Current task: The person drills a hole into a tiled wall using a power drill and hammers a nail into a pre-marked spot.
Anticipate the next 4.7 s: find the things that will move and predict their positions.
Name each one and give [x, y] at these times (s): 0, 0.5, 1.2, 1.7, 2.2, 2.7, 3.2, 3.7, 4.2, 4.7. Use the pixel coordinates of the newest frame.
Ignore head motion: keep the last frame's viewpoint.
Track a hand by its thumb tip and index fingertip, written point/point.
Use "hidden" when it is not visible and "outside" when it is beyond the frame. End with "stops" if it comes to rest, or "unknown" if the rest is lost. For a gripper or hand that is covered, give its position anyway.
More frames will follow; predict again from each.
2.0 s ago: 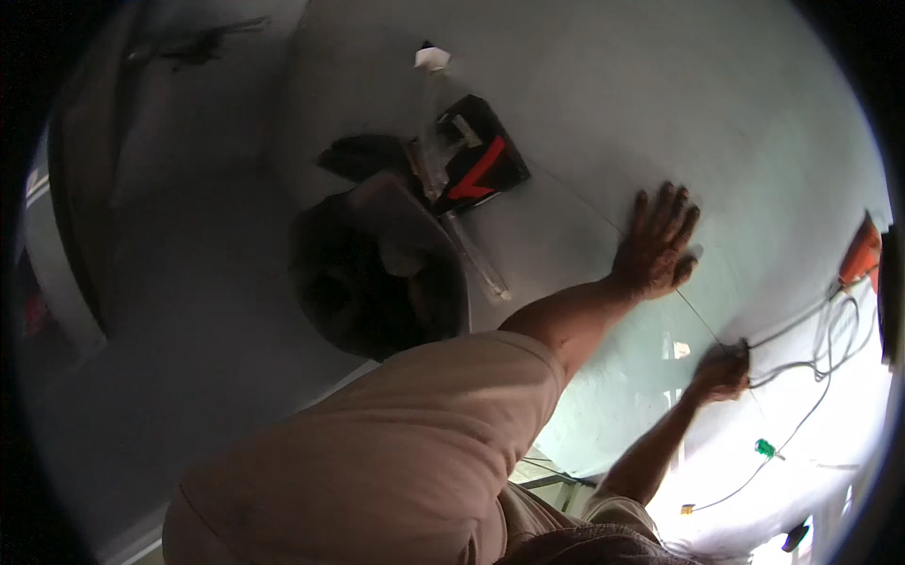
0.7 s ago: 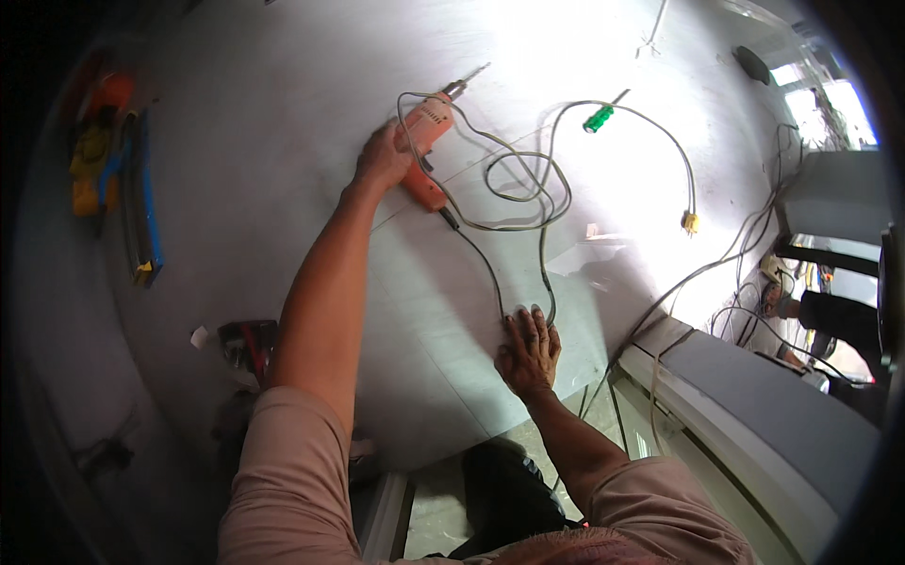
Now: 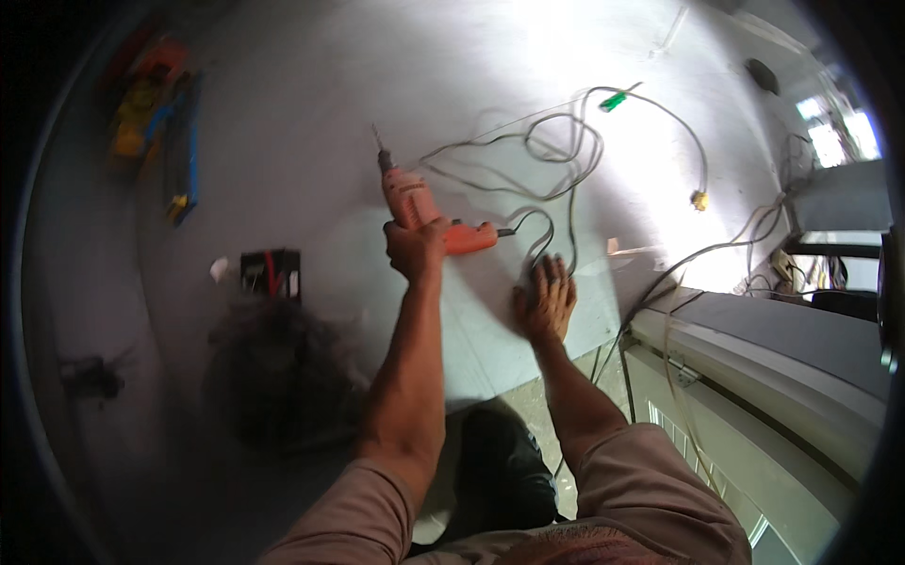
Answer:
orange corded power drill: [417, 212] [418, 453] outside outside outside outside [287, 563] [293, 560] outside [296, 552]
left hand: [445, 220]/[411, 226] [463, 426]/[403, 410] outside outside outside outside outside outside outside outside
right hand: [520, 290]/[540, 259] [515, 278]/[531, 249] [552, 286]/[547, 265] [492, 503]/[514, 497] [311, 540]/[304, 530] outside [283, 559]/[288, 550] [295, 555]/[303, 546] [296, 564]/[302, 554] [293, 537]/[301, 540]

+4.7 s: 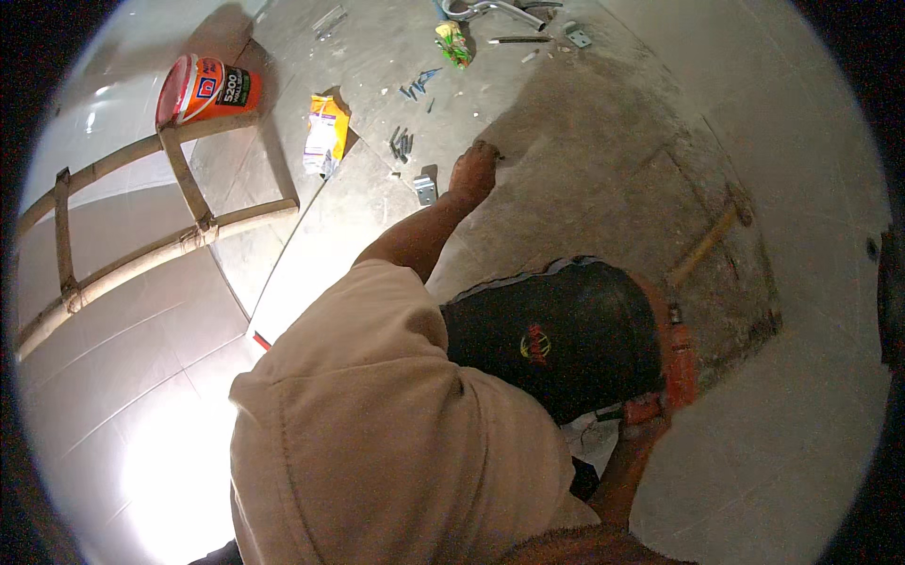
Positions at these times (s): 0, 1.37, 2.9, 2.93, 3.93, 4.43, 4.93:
orange corded power drill: [677, 367] [666, 366] [694, 383] stops
wooden-handled hammer: [713, 236] [713, 236] [713, 236] [713, 236] [713, 236] [691, 229] [746, 262]
left hand: [489, 160]/[492, 153] [356, 204]/[345, 209] [523, 205]/[519, 200] [517, 207]/[513, 201] [623, 249]/[628, 243] [661, 127]/[663, 123] unknown
right hand: [670, 390]/[661, 384] [647, 379]/[653, 384] [691, 311]/[695, 311] [690, 304]/[695, 304] [633, 263]/[640, 255] [640, 248]/[673, 243] [695, 296]/[718, 287]

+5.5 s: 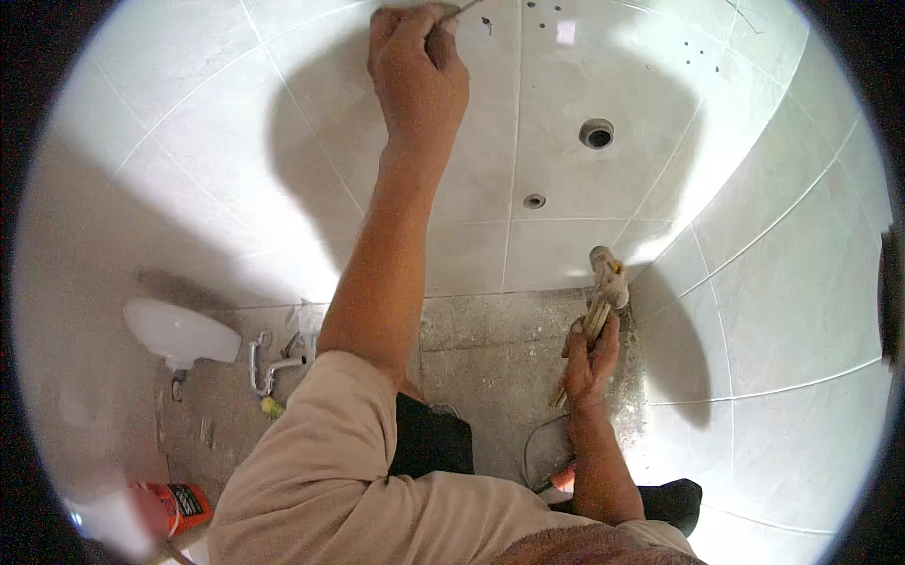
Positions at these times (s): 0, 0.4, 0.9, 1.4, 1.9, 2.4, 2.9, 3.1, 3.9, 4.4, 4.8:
wooden-handled hammer: [601, 305] [581, 234] [575, 141] [578, 97] [573, 82] [574, 81] [600, 94] [587, 87] [579, 76] [637, 155] [601, 192]
metal nail: [458, 11] [468, 31] stops
left hand: [456, 24]/[450, 16] [465, 41]/[458, 37] [458, 42]/[453, 38] [468, 50]/[458, 40] [463, 49]/[454, 42] [463, 49]/[455, 44] [469, 49]/[459, 40] [461, 49]/[453, 43] stops
right hand: [581, 323]/[588, 310] [590, 246]/[574, 234] [564, 143]/[553, 146] [550, 97]/[552, 107] [539, 87]/[548, 94] [541, 94]/[551, 92] [553, 92]/[561, 100] [547, 90]/[558, 99] [545, 91]/[559, 81] [606, 152]/[601, 162] [589, 194]/[588, 205]

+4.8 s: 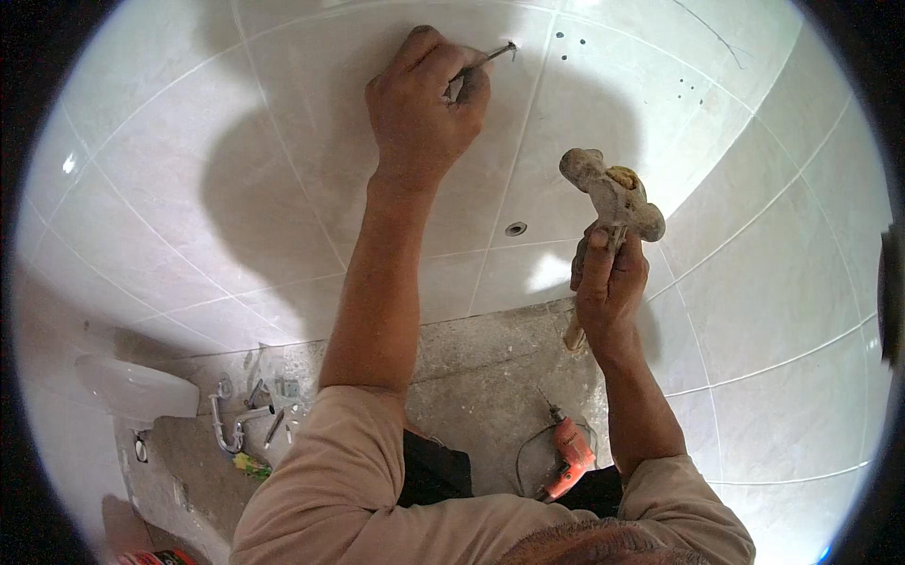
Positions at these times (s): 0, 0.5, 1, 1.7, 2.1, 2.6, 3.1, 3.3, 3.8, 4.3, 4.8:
wooden-handled hammer: [609, 226] [694, 264] [698, 292] [722, 204] [711, 146] [704, 137] [717, 156] [713, 149] [711, 153] [709, 151] [706, 147]
metal nail: [492, 55] [621, 96] [676, 93] [683, 90] stops
left hand: [479, 68]/[477, 65] [601, 106]/[605, 104] [661, 95]/[665, 94] [671, 99]/[675, 92] stops
right hand: [600, 228]/[592, 236] [685, 266]/[670, 271] [700, 288]/[682, 293] [717, 204]/[703, 208] [699, 146]/[699, 148] [694, 137]/[695, 139] [701, 142]/[706, 148] [699, 142]/[702, 145] stops

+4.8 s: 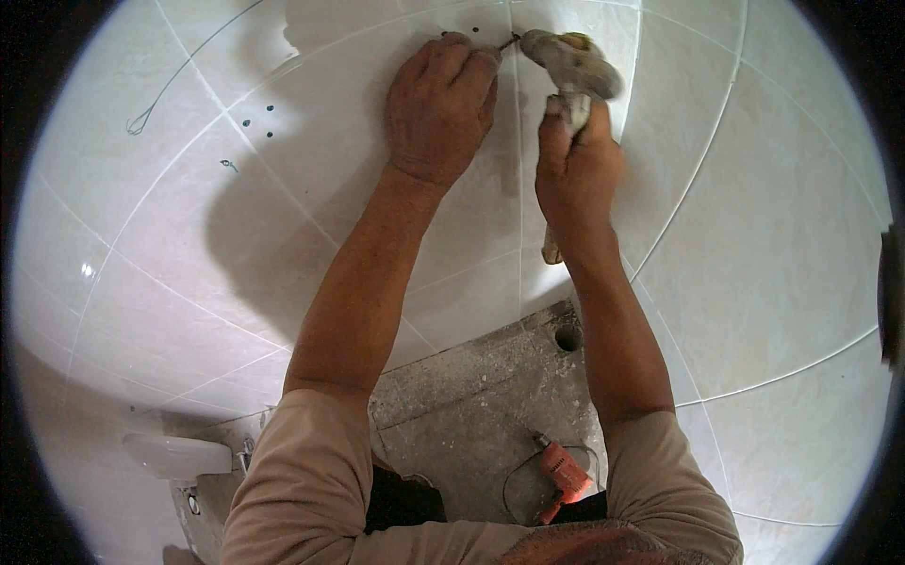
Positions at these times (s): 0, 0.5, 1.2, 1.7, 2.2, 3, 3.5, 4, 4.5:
wooden-handled hammer: [573, 99] [568, 91] [620, 285] [563, 309] [513, 318] [466, 415] [447, 338] [452, 347] [441, 313]
metal nail: [508, 44] [501, 45] [429, 218] [330, 208] [336, 222] [388, 358] [262, 145] [260, 132] [278, 137]
left hand: [488, 73]/[490, 58] [488, 71]/[490, 60] [427, 231]/[422, 216] [336, 225]/[333, 224] [334, 239]/[338, 236] [384, 367]/[380, 364] [267, 172]/[264, 170] [254, 148]/[247, 150] [277, 149]/[270, 149]
right hand: [546, 107]/[565, 109] [548, 98]/[564, 101] [614, 280]/[602, 285] [555, 301]/[546, 311] [501, 315]/[501, 329] [458, 418]/[468, 416] [427, 354]/[445, 338] [426, 368]/[446, 354] [415, 330]/[435, 324]

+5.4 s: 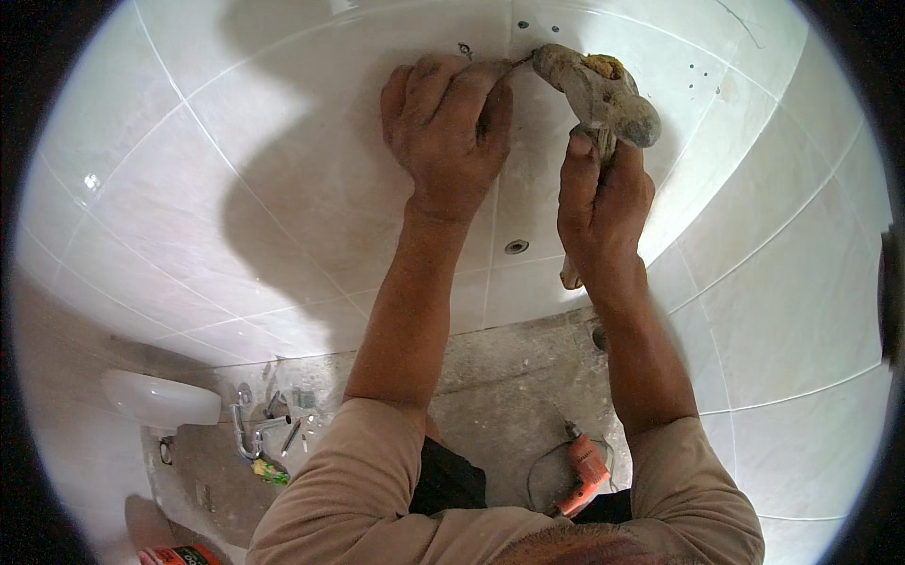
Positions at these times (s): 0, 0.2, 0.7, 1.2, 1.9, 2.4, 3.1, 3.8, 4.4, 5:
wooden-handled hammer: [600, 130] [612, 130] [601, 126] [621, 140] [638, 278] [619, 261] [594, 86] [626, 114] [617, 300] [636, 235]
metal nail: [520, 62] [522, 61] [521, 62] [526, 62] [510, 52] [514, 40] [511, 45] [516, 40] [542, 43] [539, 41]
left hand: [504, 82]/[498, 74] [502, 81]/[498, 70] [508, 82]/[504, 73] [504, 84]/[503, 74] [501, 69]/[496, 64] [497, 56]/[496, 53] [502, 63]/[497, 57] [503, 63]/[496, 58] [533, 61]/[530, 62] [526, 57]/[524, 54]
right hand: [584, 132]/[583, 134] [586, 139]/[588, 139] [584, 140]/[589, 144] [568, 145]/[594, 119] [623, 277]/[615, 283] [592, 267]/[588, 274] [557, 105]/[584, 93] [576, 110]/[593, 119] [601, 298]/[598, 311] [611, 235]/[607, 244]

